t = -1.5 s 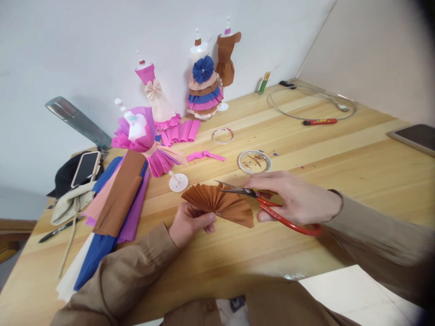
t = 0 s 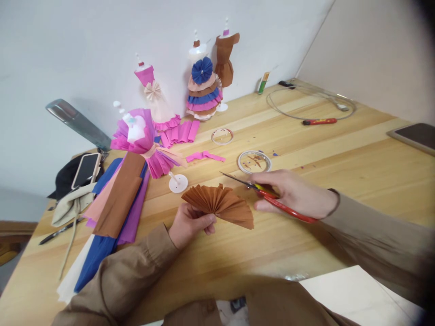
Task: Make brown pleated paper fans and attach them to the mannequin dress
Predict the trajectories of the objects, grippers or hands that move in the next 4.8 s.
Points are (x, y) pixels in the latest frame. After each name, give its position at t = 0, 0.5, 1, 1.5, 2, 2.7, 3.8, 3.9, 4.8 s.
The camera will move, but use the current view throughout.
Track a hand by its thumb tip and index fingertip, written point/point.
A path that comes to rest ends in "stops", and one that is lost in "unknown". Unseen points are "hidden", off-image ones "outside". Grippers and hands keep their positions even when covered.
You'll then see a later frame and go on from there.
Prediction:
brown pleated paper fan: (219, 202) (217, 199) (209, 188) (212, 192) (214, 195) (216, 199) stops
scissors with red and yellow handles: (268, 194) (257, 188) (250, 206) (253, 197) (272, 196) (269, 192) (267, 202) stops
left hand: (220, 217)/(215, 222) (218, 215)/(213, 221) (210, 205)/(207, 213) (212, 209)/(210, 217) (214, 211)/(211, 219) (218, 214)/(213, 220) stops
right hand: (249, 206)/(249, 193) (245, 199)/(239, 185) (244, 194)/(237, 183) (253, 197)/(237, 185) (268, 216)/(243, 184) (256, 207)/(243, 180) (252, 211)/(245, 199) (252, 209)/(245, 201) (252, 214)/(247, 197)

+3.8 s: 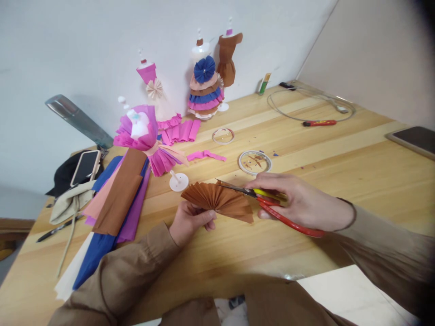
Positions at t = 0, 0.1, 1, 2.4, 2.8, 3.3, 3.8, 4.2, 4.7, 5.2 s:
brown pleated paper fan: (217, 198) (217, 198) (217, 197) (217, 198) (218, 198) (217, 198) (214, 190) (215, 188) (204, 187) (199, 186)
scissors with red and yellow handles: (269, 201) (269, 201) (270, 201) (270, 199) (269, 199) (268, 197) (247, 191) (258, 210) stops
left hand: (219, 213)/(214, 219) (219, 213)/(214, 219) (217, 212)/(214, 218) (219, 213)/(214, 219) (218, 212)/(214, 218) (218, 212)/(214, 219) (214, 206)/(211, 213) (215, 206)/(212, 213) (214, 210)/(208, 215) (208, 208)/(205, 216)
right hand: (254, 210)/(246, 198) (254, 208)/(247, 199) (254, 213)/(248, 196) (254, 211)/(249, 195) (251, 208)/(248, 198) (252, 209)/(248, 197) (250, 192)/(237, 180) (239, 179)/(227, 176) (218, 203)/(210, 200) (211, 214)/(204, 200)

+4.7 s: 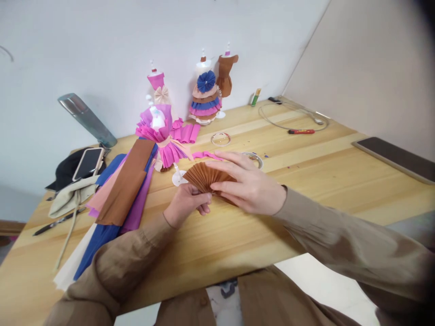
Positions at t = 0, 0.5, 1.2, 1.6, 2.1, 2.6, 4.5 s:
brown pleated paper fan: (207, 177) (203, 177) (203, 175) (203, 175) (211, 172) (217, 168) (230, 193)
left hand: (216, 197)/(210, 202) (210, 197)/(208, 203) (210, 195)/(208, 201) (211, 192)/(206, 200) (210, 185)/(207, 195) (204, 180)/(202, 172) (204, 188)/(210, 184)
right hand: (220, 189)/(213, 187) (214, 201)/(207, 189) (216, 198)/(207, 186) (212, 188)/(211, 190) (214, 185)/(215, 190) (217, 178)/(217, 183) unknown

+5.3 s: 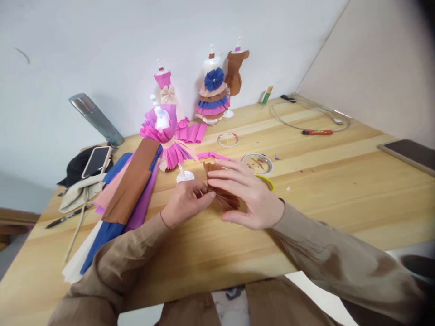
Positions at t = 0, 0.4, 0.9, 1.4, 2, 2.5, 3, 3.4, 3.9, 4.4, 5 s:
brown pleated paper fan: (223, 192) (226, 193) (219, 188) (220, 168) (219, 170) (223, 170) (220, 181) (221, 183) (213, 170) (197, 170) (198, 160)
left hand: (214, 193)/(205, 201) (216, 195)/(212, 200) (211, 186)/(209, 191) (201, 174)/(203, 188) (208, 178)/(210, 177) (203, 180)/(202, 166) (210, 181)/(203, 181) (205, 179)/(201, 180) (195, 171)/(194, 168) (185, 169)/(186, 166) (181, 166)/(180, 172)
right hand: (222, 217)/(209, 184) (218, 195)/(210, 189) (213, 186)/(206, 181) (247, 149)/(222, 161) (214, 169)/(214, 170) (219, 167)/(219, 168) (216, 167)/(216, 168) (220, 164)/(213, 157) (202, 174)/(200, 169) (195, 166)/(192, 167) (201, 179)/(182, 123)

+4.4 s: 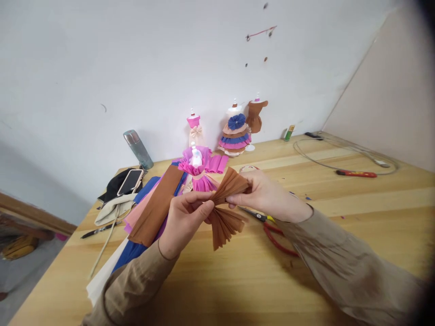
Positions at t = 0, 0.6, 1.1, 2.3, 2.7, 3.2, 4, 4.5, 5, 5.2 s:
brown pleated paper fan: (227, 204) (228, 195) (234, 204) (234, 193) (230, 196) (230, 203) (225, 197) (227, 201) (227, 203) (227, 205)
left hand: (217, 202)/(216, 198) (213, 198)/(210, 203) (205, 191)/(216, 210) (210, 200)/(213, 192) (216, 197)/(214, 193) (238, 221)/(232, 216) (236, 214)/(231, 209) (228, 211)/(232, 217) (235, 215)/(232, 216) (240, 216)/(233, 214)
right hand: (225, 200)/(222, 200) (231, 213)/(216, 163) (234, 197)/(216, 166) (230, 188)/(221, 155) (234, 194)/(219, 160) (233, 196)/(216, 168) (230, 200)/(227, 197) (224, 208)/(222, 209) stops

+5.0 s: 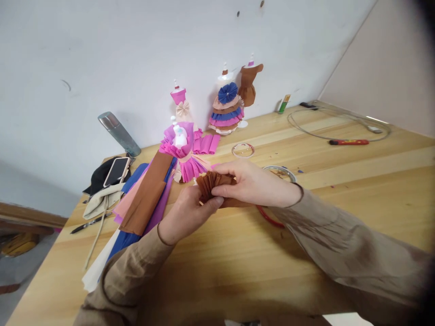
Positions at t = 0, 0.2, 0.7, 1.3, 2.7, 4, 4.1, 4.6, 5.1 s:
brown pleated paper fan: (216, 186) (216, 187) (218, 191) (215, 184) (210, 191) (226, 172) (228, 175) (226, 177) (210, 164)
left hand: (225, 197)/(222, 198) (230, 198)/(224, 196) (235, 202)/(226, 191) (231, 198)/(223, 192) (230, 209)/(228, 199) (219, 192)/(211, 183) (219, 190)/(212, 186) (205, 186)/(206, 189) (203, 181)/(197, 183)
right hand: (211, 192)/(213, 196) (210, 192)/(211, 195) (212, 186)/(208, 184) (219, 191)/(209, 182) (206, 193)/(210, 194) (216, 163)/(215, 161) (216, 164)/(217, 165) (221, 198)/(218, 195) (201, 188)/(209, 192)

